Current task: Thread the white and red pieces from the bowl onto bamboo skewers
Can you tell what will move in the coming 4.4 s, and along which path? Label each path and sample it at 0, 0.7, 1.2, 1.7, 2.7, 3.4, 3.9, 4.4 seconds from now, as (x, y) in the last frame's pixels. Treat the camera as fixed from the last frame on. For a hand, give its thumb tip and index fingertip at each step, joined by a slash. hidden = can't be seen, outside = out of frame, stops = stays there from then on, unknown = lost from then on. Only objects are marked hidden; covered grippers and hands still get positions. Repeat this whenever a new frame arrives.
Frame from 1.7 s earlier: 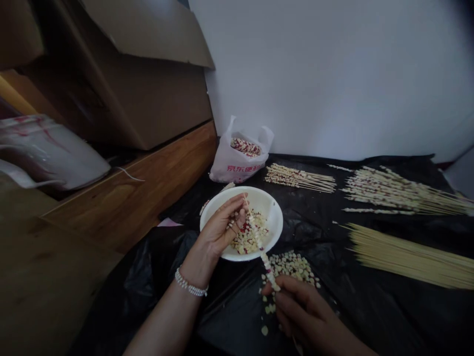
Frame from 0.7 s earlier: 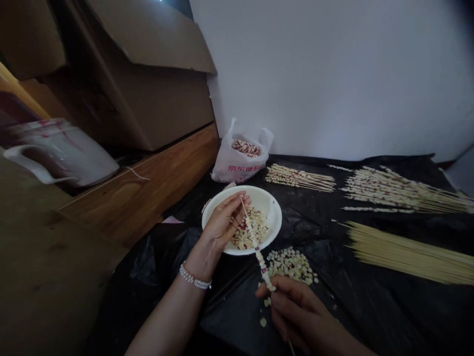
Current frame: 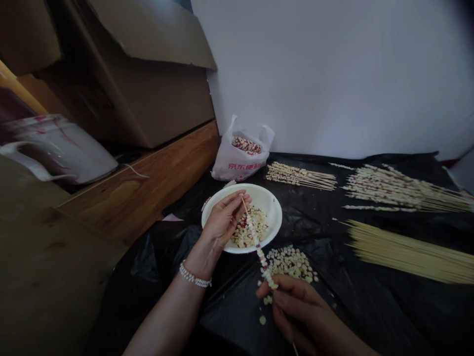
left hand: (242, 198)/(244, 191) (242, 196)/(247, 190) (241, 197)/(242, 190) (241, 197)/(241, 191) (236, 196)/(238, 190) (239, 196)/(238, 190) (241, 196)/(240, 190) (250, 217)/(246, 196)
right hand: (270, 287)/(260, 298) (270, 286)/(259, 296) (269, 289)/(258, 300) (269, 285)/(257, 292) (271, 284)/(258, 292) (272, 287)/(258, 294) (270, 281)/(258, 288) (272, 277)/(260, 280)

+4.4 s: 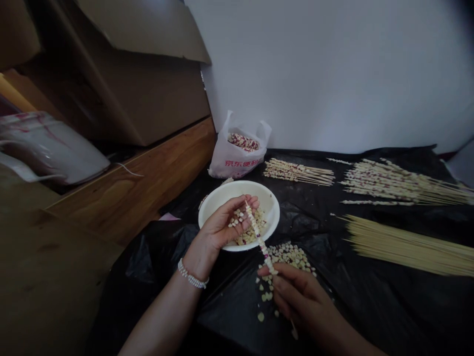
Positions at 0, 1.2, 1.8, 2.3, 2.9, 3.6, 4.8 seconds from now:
left hand: (246, 214)/(242, 194) (242, 201)/(240, 186) (239, 196)/(239, 186) (237, 197)/(236, 186) (236, 192)/(240, 185) (237, 193)/(243, 191) (244, 209)/(244, 190)
right hand: (269, 275)/(257, 278) (266, 282)/(253, 287) (266, 283)/(254, 291) (266, 285)/(254, 292) (266, 281)/(256, 288) (265, 284)/(254, 291) (268, 277)/(257, 283)

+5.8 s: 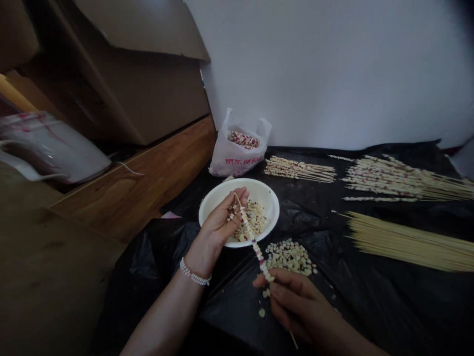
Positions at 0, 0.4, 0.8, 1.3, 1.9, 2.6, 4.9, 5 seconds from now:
left hand: (237, 196)/(239, 185) (237, 194)/(237, 185) (237, 195)/(238, 186) (235, 191)/(241, 186) (244, 200)/(246, 190) (246, 203)/(245, 187) (240, 197)/(239, 185) (240, 197)/(240, 188)

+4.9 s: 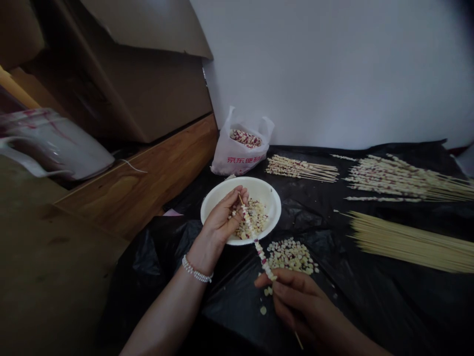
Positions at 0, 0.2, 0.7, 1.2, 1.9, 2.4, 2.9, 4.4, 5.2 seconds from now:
left hand: (242, 195)/(241, 184) (242, 195)/(243, 186) (241, 194)/(245, 185) (249, 197)/(252, 190) (242, 195)/(245, 187) (240, 199)/(244, 189) (240, 195)/(238, 182) (243, 196)/(242, 184) (244, 208)/(242, 185)

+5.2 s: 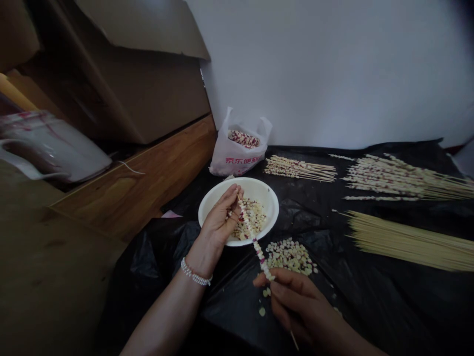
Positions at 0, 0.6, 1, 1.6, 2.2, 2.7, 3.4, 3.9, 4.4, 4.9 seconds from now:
left hand: (242, 209)/(240, 186) (236, 191)/(242, 185) (238, 193)/(244, 188) (246, 203)/(251, 190) (238, 196)/(243, 188) (239, 202)/(243, 190) (238, 201)/(237, 183) (239, 197)/(236, 184) stops

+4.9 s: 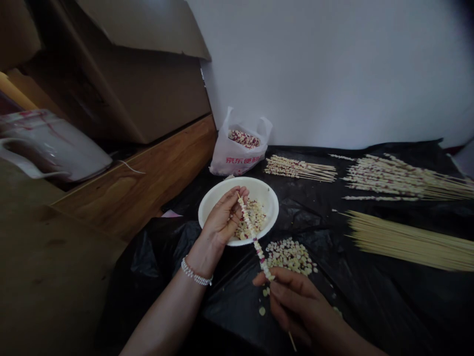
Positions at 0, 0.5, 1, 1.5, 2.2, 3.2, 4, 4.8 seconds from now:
bamboo skewer with white and red pieces: (261, 257) (261, 257) (262, 257) (261, 258) (261, 258) (263, 257) (261, 259) (268, 249)
left hand: (240, 194)/(239, 184) (242, 199)/(240, 187) (245, 205)/(243, 187) (245, 211)/(243, 192) (245, 212)/(245, 194) (237, 191)/(239, 185) (239, 192)/(241, 188) (247, 209)/(250, 188)
right hand: (266, 279)/(255, 286) (266, 281)/(256, 290) (267, 281)/(259, 292) (266, 283)/(257, 294) (266, 282)/(256, 293) (266, 280)/(256, 289) (265, 281)/(255, 287) (270, 269)/(261, 277)

